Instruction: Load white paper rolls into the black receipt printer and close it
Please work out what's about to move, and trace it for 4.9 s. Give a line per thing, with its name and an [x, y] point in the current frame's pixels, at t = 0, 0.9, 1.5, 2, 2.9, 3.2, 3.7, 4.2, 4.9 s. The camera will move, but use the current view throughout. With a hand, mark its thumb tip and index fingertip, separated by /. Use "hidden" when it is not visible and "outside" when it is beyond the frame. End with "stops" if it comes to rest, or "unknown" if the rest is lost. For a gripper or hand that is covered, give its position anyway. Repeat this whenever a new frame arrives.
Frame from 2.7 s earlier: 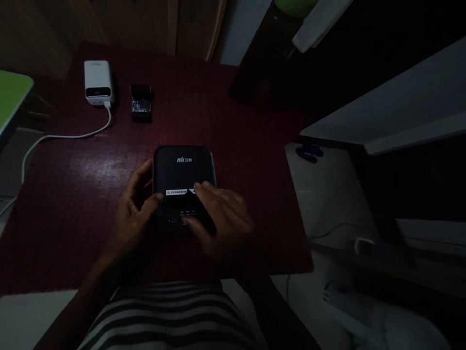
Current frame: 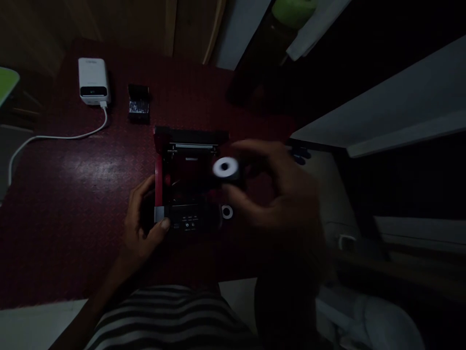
paper roll with wide core: [226, 212] [225, 211] [270, 214] [177, 183] [179, 182] hidden hidden hidden hidden
left hand: [170, 214]/[156, 176] [168, 215]/[155, 175] [168, 215]/[154, 176] [167, 218]/[154, 178] [168, 217]/[155, 178] [167, 216]/[155, 178] [162, 213]/[153, 179] [149, 134]/[156, 150] [168, 193]/[161, 165]
right hand: [226, 178]/[222, 154] [229, 221]/[231, 202] [244, 231]/[254, 202] [183, 192]/[173, 190] [186, 184]/[171, 186] [185, 200]/[181, 214] [186, 194]/[186, 208] [203, 213]/[188, 222] [193, 217]/[185, 208]

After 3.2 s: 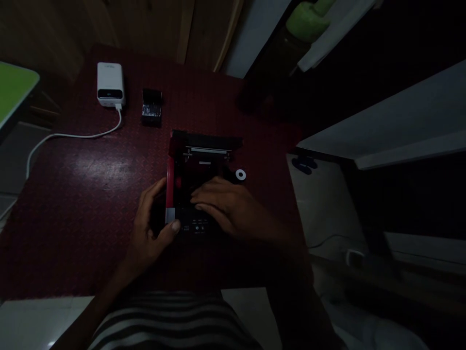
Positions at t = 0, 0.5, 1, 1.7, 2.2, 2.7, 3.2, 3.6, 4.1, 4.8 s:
paper roll with wide core: hidden hidden hidden hidden hidden hidden hidden hidden [189, 184] [262, 218]
left hand: [178, 217]/[167, 178] [173, 213]/[165, 179] [167, 135]/[171, 151] [181, 194]/[173, 166] [175, 205]/[168, 177] [175, 204]/[170, 176] [174, 206]/[169, 177] [173, 213]/[168, 179] stops
right hand: [197, 202]/[191, 216] [197, 196]/[196, 210] [215, 216]/[200, 224] [205, 219]/[197, 210] [231, 220]/[234, 203] [234, 219]/[229, 205] [237, 214]/[231, 202] [195, 185]/[184, 186] [195, 191]/[190, 188] [254, 223]/[259, 211]

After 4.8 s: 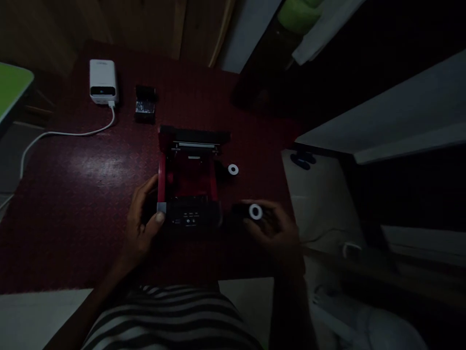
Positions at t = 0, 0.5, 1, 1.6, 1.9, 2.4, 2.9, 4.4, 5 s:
paper roll with narrow core: [232, 171] [232, 171] [237, 172] [185, 184] [180, 181] [182, 180] hidden hidden hidden
paper roll with wide core: [253, 212] [228, 209] stops
left hand: [163, 209]/[160, 176] [164, 207]/[159, 175] [163, 209]/[158, 175] [165, 210]/[160, 177] [165, 210]/[158, 176] [165, 209]/[159, 178] [164, 140]/[161, 120] [167, 202]/[160, 174] [166, 201]/[161, 174]
right hand: [245, 218]/[250, 206] [240, 214]/[241, 195] [226, 174]/[231, 169] [193, 190]/[181, 185] [195, 186]/[178, 181] [191, 185]/[174, 185] [189, 198]/[185, 207] [225, 213]/[222, 205] [230, 205]/[224, 199]

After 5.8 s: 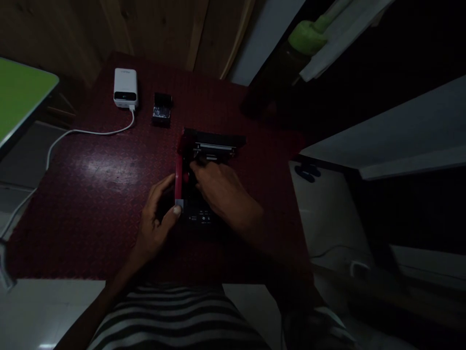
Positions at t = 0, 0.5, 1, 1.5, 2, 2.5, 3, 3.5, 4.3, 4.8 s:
paper roll with narrow core: hidden [195, 178] [269, 183] [252, 186] stops
paper roll with wide core: [240, 212] [240, 212] [240, 212] [240, 212] [244, 213] [253, 199] [196, 179] [196, 183] hidden hidden
left hand: [179, 204]/[175, 176] [179, 203]/[176, 176] [180, 202]/[176, 175] [181, 202]/[178, 176] [180, 202]/[177, 176] [179, 203]/[175, 177] [178, 206]/[175, 178] [178, 203]/[175, 178] [197, 120]/[198, 131] [189, 188]/[179, 166]
right hand: [202, 179]/[189, 173] [200, 183]/[193, 180] [259, 185]/[268, 180] [257, 207]/[263, 197] [236, 217]/[239, 207] [244, 212]/[236, 188] [208, 185]/[195, 183] [200, 185]/[189, 186] [212, 212]/[201, 209] [223, 211]/[212, 212]

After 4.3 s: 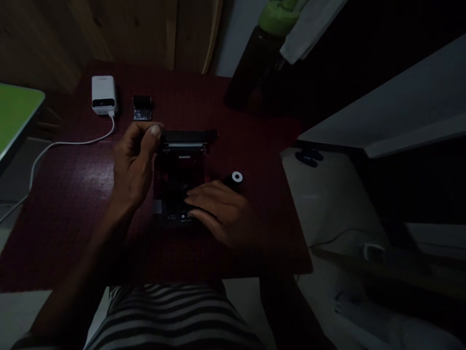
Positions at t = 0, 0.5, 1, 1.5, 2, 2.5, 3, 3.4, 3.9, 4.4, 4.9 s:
paper roll with narrow core: [236, 179] [236, 179] [236, 179] [236, 179] [236, 179] [236, 179] [236, 179] [236, 179] [236, 179] [237, 178] [214, 187]
paper roll with wide core: hidden hidden hidden hidden hidden hidden [178, 178] [263, 207] [226, 219] stops
left hand: [156, 118]/[166, 129] [166, 187]/[158, 167] [165, 188]/[158, 168] [161, 200]/[159, 178] [162, 198]/[160, 178] [159, 204]/[158, 178] stops
right hand: [188, 209]/[177, 207] [199, 207]/[189, 209] [195, 208]/[186, 201] [209, 221]/[214, 201] [205, 223]/[211, 203] [208, 183]/[186, 179] [184, 184]/[177, 180] [249, 215]/[254, 196] [223, 228]/[221, 211] [231, 189]/[234, 174] [220, 198]/[201, 181]

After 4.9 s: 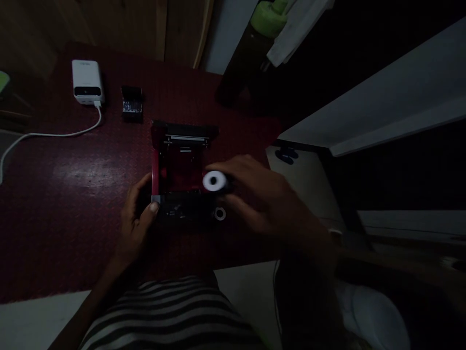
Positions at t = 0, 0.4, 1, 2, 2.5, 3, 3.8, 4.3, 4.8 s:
paper roll with narrow core: [216, 182] [173, 175] [175, 176] hidden hidden hidden hidden hidden hidden
left hand: [155, 200]/[152, 175] [156, 200]/[153, 175] [156, 201]/[153, 174] [149, 111]/[159, 124] [162, 182]/[154, 158] [163, 184]/[156, 161] [161, 192]/[156, 169] [157, 196]/[153, 170] [155, 197]/[151, 172]
right hand: [220, 192]/[202, 175] [186, 179]/[173, 177] [182, 179]/[166, 180] [192, 193]/[179, 200] [195, 203]/[183, 204] [193, 202]/[184, 196] [227, 190]/[218, 181] [199, 177]/[183, 175] [179, 176]/[169, 176]

